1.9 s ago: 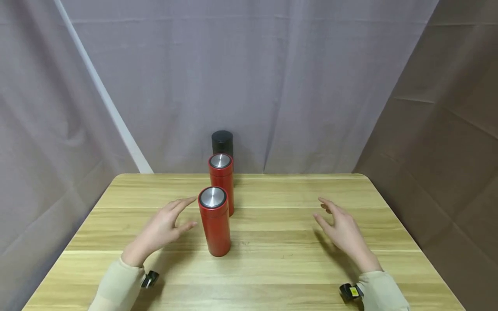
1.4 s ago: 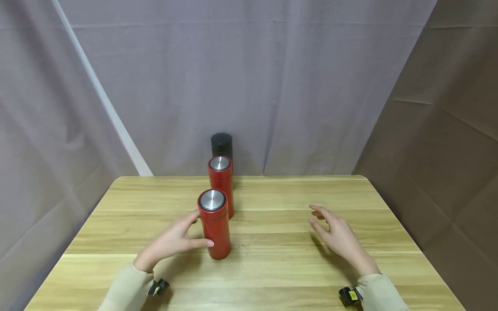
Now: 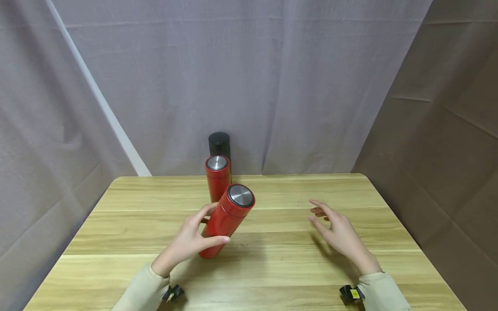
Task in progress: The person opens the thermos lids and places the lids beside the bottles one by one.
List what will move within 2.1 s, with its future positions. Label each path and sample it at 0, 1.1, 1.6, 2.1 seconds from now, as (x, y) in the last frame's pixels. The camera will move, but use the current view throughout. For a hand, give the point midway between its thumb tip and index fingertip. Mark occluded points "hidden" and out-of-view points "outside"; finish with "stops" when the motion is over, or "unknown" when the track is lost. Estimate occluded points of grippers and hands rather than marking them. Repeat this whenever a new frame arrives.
red thermos bottle: (223, 227) (234, 235) (239, 238) (241, 241)
red thermos lid with steel top: (239, 200) (258, 214) (266, 225) (269, 229)
left hand: (235, 220) (248, 231) (253, 239) (256, 243)
right hand: (318, 208) (288, 217) (277, 222) (273, 228)

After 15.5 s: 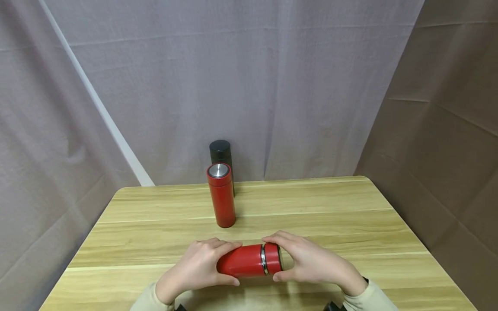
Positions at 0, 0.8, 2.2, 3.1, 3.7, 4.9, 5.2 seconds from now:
red thermos bottle: (239, 261) (239, 260) (237, 257) (236, 258) (235, 252) (235, 248) (235, 247)
red thermos lid with steel top: (273, 257) (274, 256) (275, 248) (284, 238) (299, 221) (330, 228) (333, 229)
left hand: (249, 262) (249, 260) (248, 257) (250, 257) (247, 251) (246, 248) (246, 247)
right hand: (276, 257) (279, 256) (282, 249) (289, 236) (303, 219) (332, 225) (334, 227)

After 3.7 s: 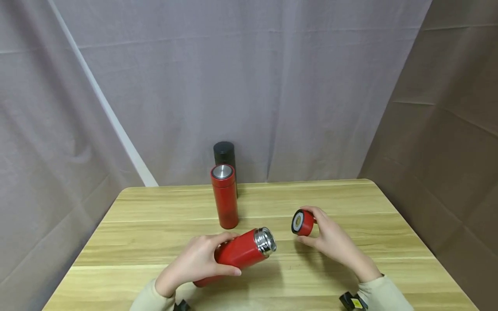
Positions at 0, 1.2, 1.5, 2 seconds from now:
red thermos bottle: (238, 253) (238, 249) (238, 248) (218, 230)
red thermos lid with steel top: (303, 223) (334, 230) (336, 232) (341, 234)
left hand: (250, 253) (249, 249) (249, 249) (228, 228)
right hand: (307, 222) (336, 228) (338, 229) (344, 233)

